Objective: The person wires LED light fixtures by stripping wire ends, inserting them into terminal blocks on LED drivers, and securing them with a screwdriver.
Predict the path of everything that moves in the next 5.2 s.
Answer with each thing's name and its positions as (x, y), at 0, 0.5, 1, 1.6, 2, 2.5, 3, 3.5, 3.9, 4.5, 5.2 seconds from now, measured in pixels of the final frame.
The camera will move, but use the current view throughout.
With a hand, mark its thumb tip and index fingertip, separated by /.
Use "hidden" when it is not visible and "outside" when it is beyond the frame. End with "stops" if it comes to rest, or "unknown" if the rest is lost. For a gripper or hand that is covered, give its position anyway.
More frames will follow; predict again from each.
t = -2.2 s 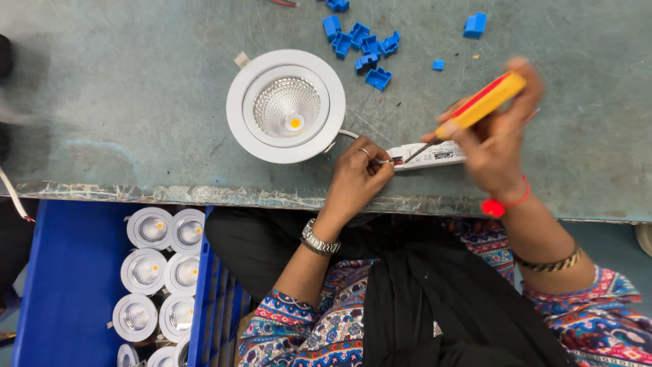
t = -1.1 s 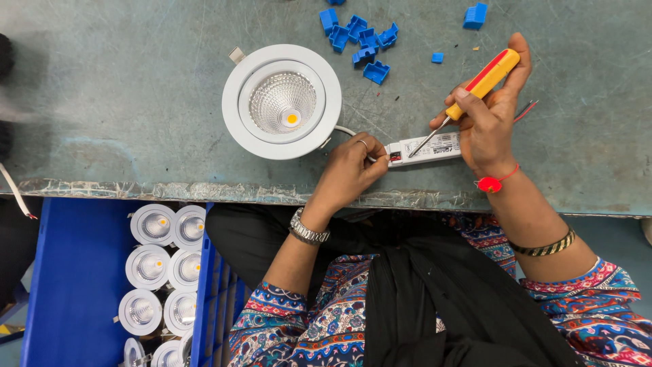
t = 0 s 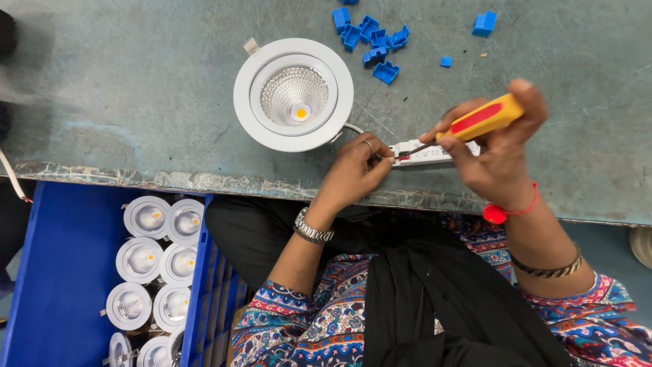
yellow and red screwdriver: (479, 120) (450, 127) (445, 125) (455, 119) (447, 122) (440, 125) (552, 94) (566, 68) (603, 67) stops
white LED driver with blue end: (438, 152) (436, 151) (433, 152) (434, 150) (433, 150) (436, 149) (442, 141) (449, 144) (449, 145) (444, 141) (441, 134)
blue plastic terminal cover: (398, 39) (398, 39) (398, 39) (398, 39) (398, 39) (398, 39) (398, 39) (398, 39) (410, 35) (410, 59) (404, 134)
right hand: (443, 134)/(514, 85) (421, 145)/(463, 102) (419, 145)/(455, 107) (426, 144)/(469, 106) (424, 147)/(461, 110) (419, 149)/(457, 118) (521, 102)/(570, 55) (553, 73)/(565, 52) (409, 43)/(414, 25) (413, 67)/(421, 61) (411, 136)/(406, 119)

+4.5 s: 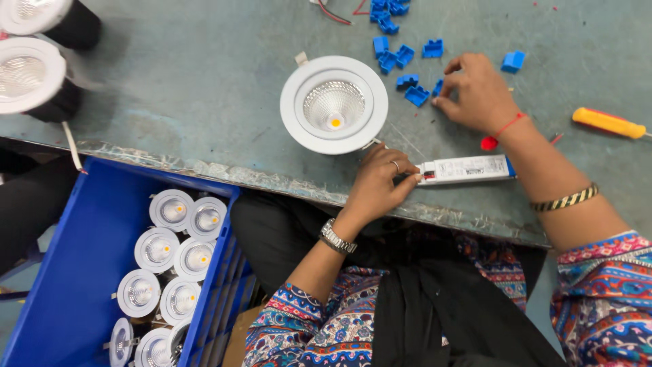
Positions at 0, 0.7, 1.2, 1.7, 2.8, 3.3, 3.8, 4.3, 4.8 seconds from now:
white LED driver with blue end: (465, 169) (462, 162) (465, 161) (467, 157) (480, 158) (482, 159) (483, 159) (488, 159) (477, 161)
blue plastic terminal cover: (439, 89) (421, 158) (431, 156) (442, 155) (470, 157) (466, 161) (459, 154) (464, 139) (475, 172)
left hand: (418, 179)/(412, 174) (417, 173)/(412, 169) (414, 168)/(412, 164) (413, 171)/(406, 167) (420, 166)/(416, 161) (419, 164)/(415, 160) (419, 168)/(415, 162) (424, 170)/(419, 165) (437, 177)/(437, 151)
right hand: (438, 100)/(446, 95) (432, 162)/(429, 146) (448, 172)/(429, 153) (437, 166)/(442, 139) (442, 172)/(447, 157) (442, 175)/(451, 165) (441, 168)/(445, 154) (443, 180)/(437, 151) (466, 164)/(459, 132)

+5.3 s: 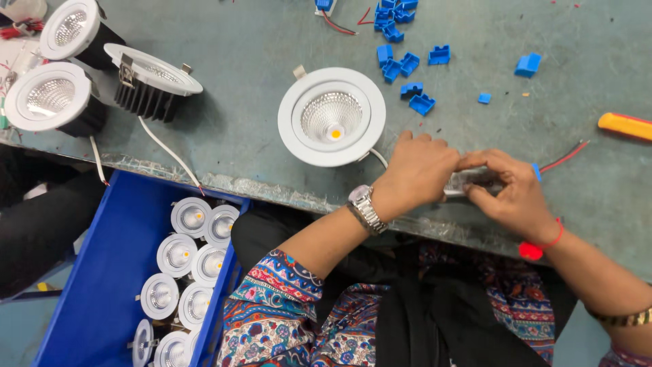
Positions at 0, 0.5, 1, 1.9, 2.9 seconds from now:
white LED driver with blue end: (483, 180) (477, 183) (472, 175) (488, 176) (479, 166)
left hand: (441, 196)/(443, 170) (437, 193)/(433, 180) (431, 188)/(431, 165) (427, 189)/(422, 184) (352, 157)/(331, 123)
right hand: (471, 188)/(461, 169) (465, 183)/(460, 172) (443, 185)/(438, 167) (457, 188)/(451, 182) (444, 182)/(438, 161)

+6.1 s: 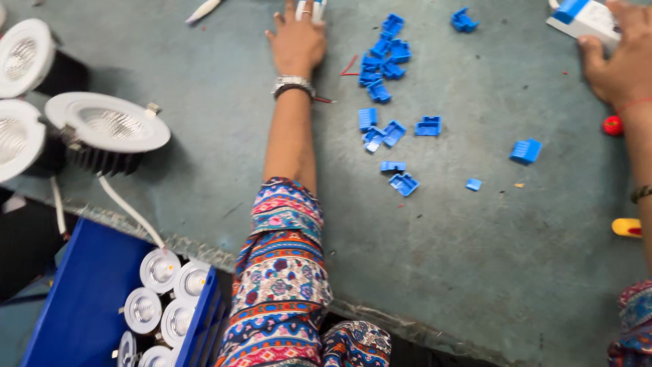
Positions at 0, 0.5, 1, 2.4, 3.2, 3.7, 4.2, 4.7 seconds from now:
white LED driver with blue end: (596, 22) hidden hidden (621, 75) stops
blue plastic terminal cover: (568, 9) hidden hidden (574, 47) stops
white LED downlight with black heatsink: (107, 133) (150, 152) (194, 161) (339, 218) stops
left hand: (320, 20)/outside (174, 196)/(150, 163) (209, 149)/(204, 156) (432, 235)/(433, 215) (430, 293)/(431, 280) (433, 292)/(427, 285) (435, 288)/(435, 285) (399, 272)/(390, 273)
right hand: (592, 49)/(608, 21) (498, 114)/(505, 85) (392, 221)/(379, 195) (439, 227)/(437, 214) (450, 282)/(448, 273) (457, 282)/(455, 279) (452, 282)/(452, 278) outside

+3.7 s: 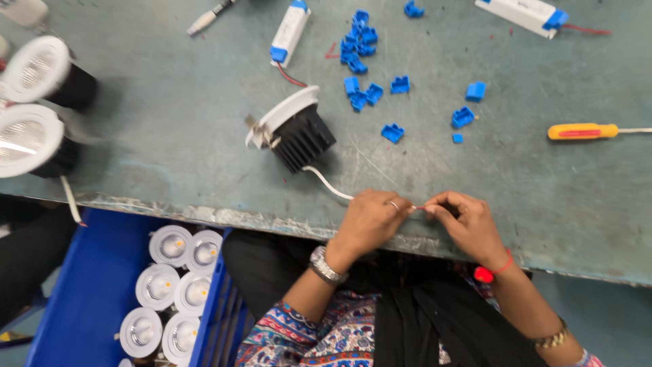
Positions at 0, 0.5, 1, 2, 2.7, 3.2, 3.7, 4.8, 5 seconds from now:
white LED driver with blue end: hidden hidden hidden hidden hidden hidden outside (478, 238) (484, 245)
left hand: (411, 213)/(406, 209) (413, 209)/(412, 207) (381, 207)/(373, 209) (402, 257)/(390, 259) (439, 242)/(432, 246) (447, 244)/(440, 245) (424, 237)/(423, 228) (428, 247)/(419, 252) (426, 254)/(418, 254)
right hand: (431, 207)/(430, 207) (427, 206)/(427, 204) outside (630, 43)/(637, 35) (613, 161)/(619, 144) (625, 182)/(636, 157) outside (453, 248)/(451, 215) (475, 237)/(473, 214)

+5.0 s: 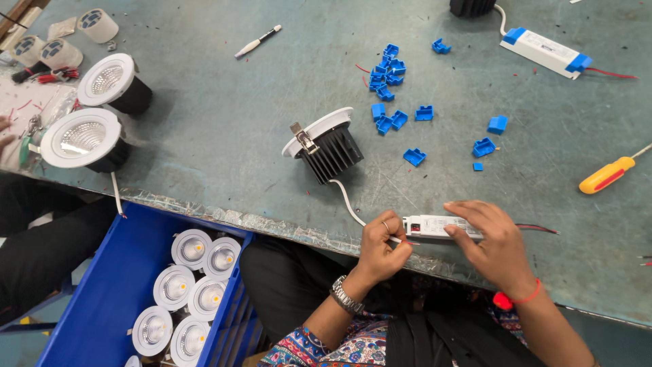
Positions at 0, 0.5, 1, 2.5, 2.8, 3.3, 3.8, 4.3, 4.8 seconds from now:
yellow and red screwdriver: (610, 174) (610, 174) (610, 174) (610, 174) (610, 174) (591, 184) (583, 179) (447, 202) (441, 203)
left hand: (404, 242)/(397, 242) (413, 252)/(404, 249) (400, 239)/(396, 238) (402, 224)/(401, 224) (404, 223)/(401, 220) (401, 230)/(397, 230) stops
right hand: (448, 228)/(448, 208) (521, 210)/(518, 216) (467, 240)/(458, 225) (448, 226)/(450, 224) (483, 196)/(485, 189) (602, 185)/(583, 170) (557, 187)/(587, 167) (431, 220)/(462, 184) (426, 224)/(451, 188)

